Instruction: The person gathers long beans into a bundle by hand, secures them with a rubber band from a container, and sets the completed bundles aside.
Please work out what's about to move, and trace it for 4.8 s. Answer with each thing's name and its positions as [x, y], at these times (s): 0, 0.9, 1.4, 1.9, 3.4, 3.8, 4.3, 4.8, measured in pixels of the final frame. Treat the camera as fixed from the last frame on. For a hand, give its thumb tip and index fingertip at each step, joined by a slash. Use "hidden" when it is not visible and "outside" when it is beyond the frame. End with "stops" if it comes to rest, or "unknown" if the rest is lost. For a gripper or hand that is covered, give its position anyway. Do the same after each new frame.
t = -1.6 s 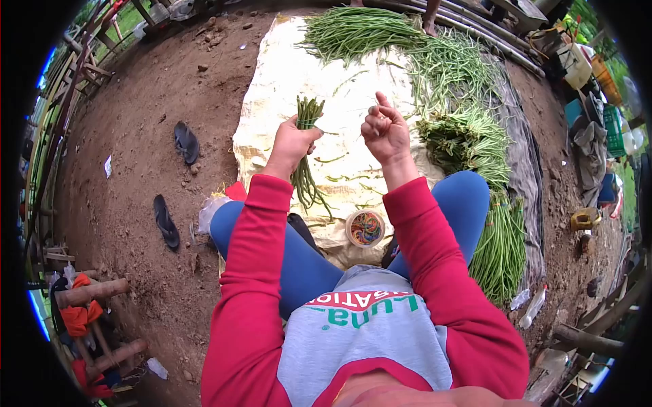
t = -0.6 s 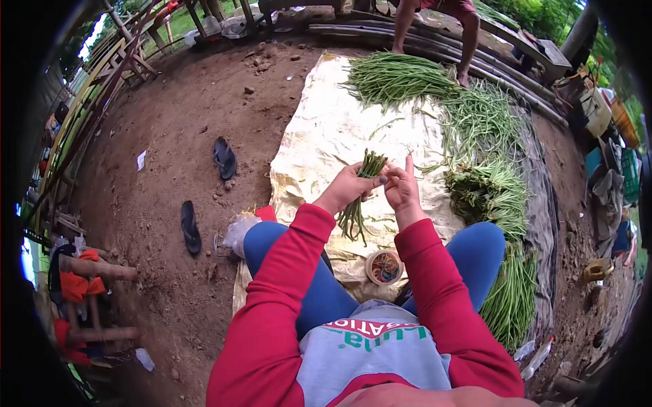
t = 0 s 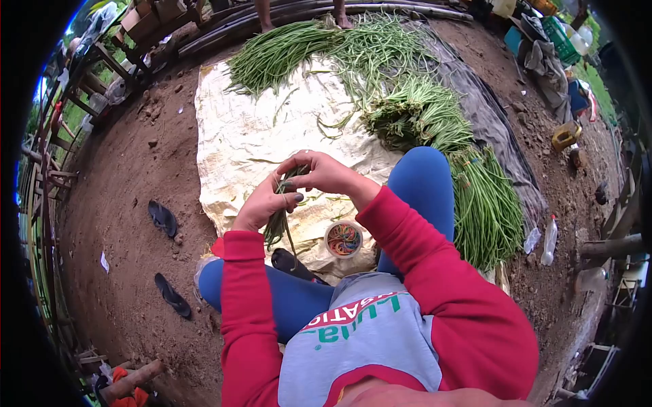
small bunch of green beans: [282, 203] [269, 301] stops
clear plastic tub of rubber bands: [343, 239] [340, 239] [483, 167] [460, 285] [459, 301] stops
large bundle of long beans: hidden hidden hidden hidden [503, 217] [483, 193] [478, 188] [545, 218]
left hand: [300, 193]/[294, 171] [249, 161]/[251, 154] [285, 119]/[287, 113] [217, 197]/[233, 194] [439, 223]/[442, 210] [460, 180]/[446, 173] [467, 189]/[461, 172] [541, 234]/[541, 208]
right hand: [289, 185]/[279, 173] [344, 225]/[343, 224] [517, 166]/[513, 152] [473, 283]/[472, 278] [496, 182]/[506, 175] [471, 169]/[477, 153] [476, 182]/[479, 172] [552, 213]/[553, 180]

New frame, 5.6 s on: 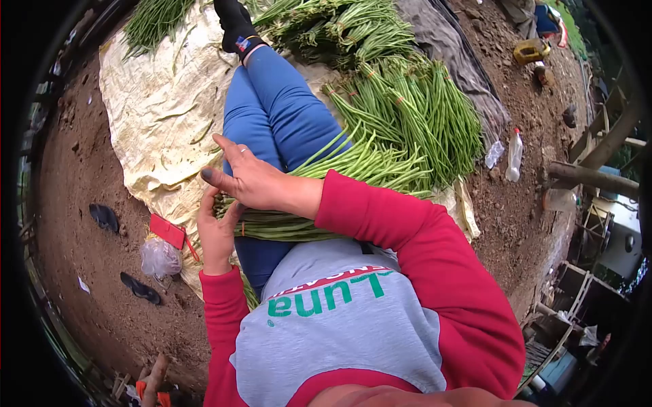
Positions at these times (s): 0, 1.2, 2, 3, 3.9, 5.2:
large bundle of long beans: [311, 198] [310, 196] [277, 202] [111, 257] [263, 189] [281, 179]
left hand: [243, 202]/[226, 182] [248, 198]/[226, 185] [203, 200]/[203, 183] [192, 200]/[115, 121] [329, 188]/[317, 145] [327, 189]/[318, 135]
right hand: [203, 174]/[224, 137] [439, 82]/[440, 78] [228, 179]/[226, 164] [78, 306]/[56, 138] [391, 106]/[385, 94] [407, 218]/[411, 209]

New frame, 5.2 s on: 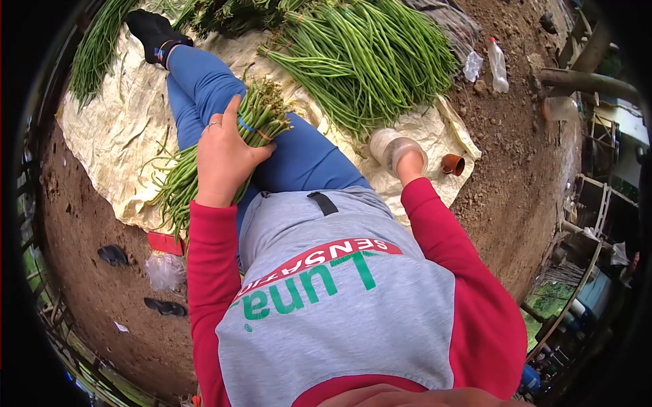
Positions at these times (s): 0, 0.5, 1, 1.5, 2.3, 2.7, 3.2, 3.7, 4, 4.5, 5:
large bundle of long beans: [219, 153] [222, 152] [221, 153] [222, 154] [200, 172] [209, 156] [211, 157] [193, 176] [201, 171] [228, 153] [228, 155]
orange rubber band: hidden hidden [415, 155] [420, 156] [236, 128] [257, 133] [240, 160] [254, 176] [273, 140] [234, 148] [236, 157]
left hand: [265, 145]/[235, 95] [265, 144]/[235, 94] [266, 146]/[235, 96] [265, 145]/[236, 97] [264, 143]/[237, 108] [257, 142]/[232, 102] [277, 130]/[246, 94] [248, 130]/[235, 107] [209, 121]/[203, 113] [215, 113]/[228, 86] [244, 161]/[239, 108]
right hand: [392, 153]/[396, 144] [403, 155]/[405, 153] [416, 160]/[416, 158] [423, 159]/[421, 157] [240, 147]/[179, 79] [284, 131]/[253, 79] [225, 192]/[226, 186] [193, 200]/[195, 176] [306, 101]/[298, 116] [251, 79]/[236, 96] [383, 104]/[386, 90]

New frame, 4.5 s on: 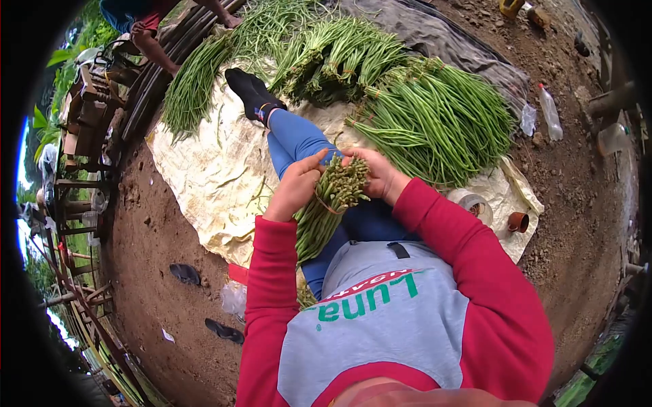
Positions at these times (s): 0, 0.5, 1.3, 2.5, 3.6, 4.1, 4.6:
large bundle of long beans: [326, 206] [329, 206] [328, 190] [287, 212] [287, 212] [279, 206] [262, 229]
orange rubber band: [328, 203] [331, 210] [322, 180] [323, 171] [323, 171] hidden hidden
pink rubber band: hidden hidden hidden hidden [326, 197] [277, 176] [251, 188]
left hand: [318, 173]/[328, 152] [343, 211]/[338, 171] [346, 193]/[312, 140] [299, 157]/[308, 142] [290, 180]/[295, 171] [258, 197]/[257, 178] [294, 220]/[251, 218]
right hand: [345, 148]/[334, 161] [450, 169]/[452, 157] [472, 221]/[476, 222] [366, 157]/[354, 136] [355, 197]/[349, 200] [303, 145]/[297, 169] [283, 176]/[263, 205]

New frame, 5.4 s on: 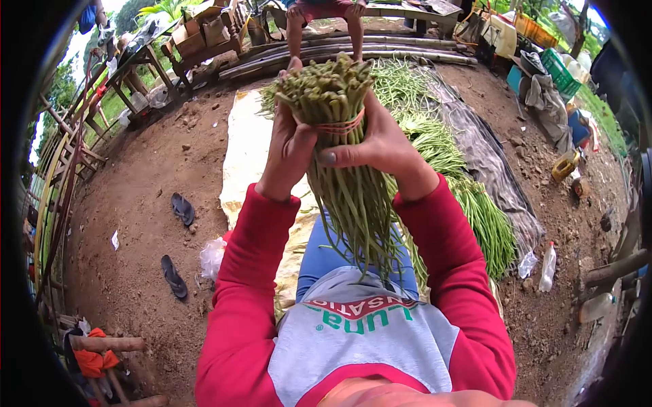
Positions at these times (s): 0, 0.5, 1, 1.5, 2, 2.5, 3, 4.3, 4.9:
large bundle of long beans: [341, 153] [378, 148] [393, 149] [403, 152] [492, 178] [473, 143] [441, 139] [434, 148] [379, 132]
pink rubber band: [334, 125] [381, 104] [403, 100] [439, 100] [512, 168] [478, 123] [467, 105] [441, 103] [386, 122]
left hand: [300, 111]/[303, 79] [324, 115]/[272, 46] [374, 178]/[372, 169] [350, 235]/[348, 236] [386, 64]/[362, 22] [454, 162]/[453, 78] [393, 158]/[392, 116] [359, 82]/[343, 25] [398, 178]/[384, 121]
right hand: [326, 159]/[333, 72] [386, 126]/[369, 87] [402, 118]/[394, 88] [436, 111]/[436, 91] [531, 180]/[512, 126] [483, 164]/[469, 102] [450, 116]/[468, 82] [441, 114]/[450, 79] [344, 136]/[377, 79]

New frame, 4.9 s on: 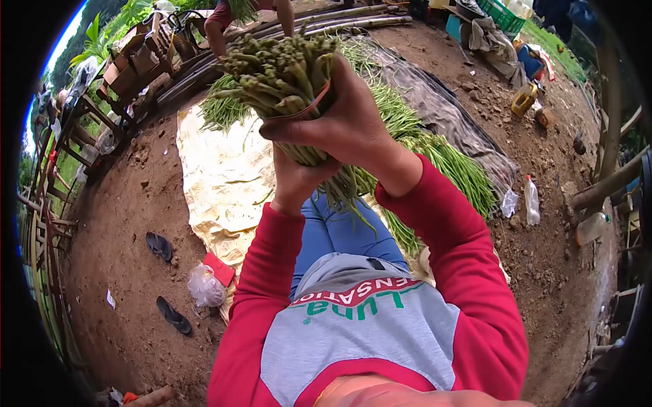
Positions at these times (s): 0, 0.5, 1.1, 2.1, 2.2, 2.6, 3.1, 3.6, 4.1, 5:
large bundle of long beans: [306, 117] [276, 162] [324, 194] [334, 195] [335, 193] [320, 189] [320, 189] [320, 189] [320, 189] [309, 197]
pink rubber band: [314, 104] [326, 138] [352, 177] stops
blue rubber band: hidden hidden hidden hidden [447, 242] [362, 207] [360, 206] [339, 207] [340, 199] [341, 183]
left hand: [344, 158]/[313, 103] [286, 177]/[283, 121] [336, 210]/[326, 170] [339, 214]/[329, 170] [339, 214]/[327, 165] [357, 226]/[362, 205] [359, 221]/[360, 202] [296, 191]/[315, 180] [316, 180]/[317, 179] [333, 192]/[319, 178]
right hand: [267, 134]/[290, 62] [322, 111]/[288, 123] [414, 209]/[414, 206] [447, 263]/[446, 260] [450, 247]/[449, 239] [369, 210]/[363, 199] [364, 207]/[362, 198] [401, 222]/[391, 210] [365, 202]/[365, 203] [343, 157]/[350, 153]

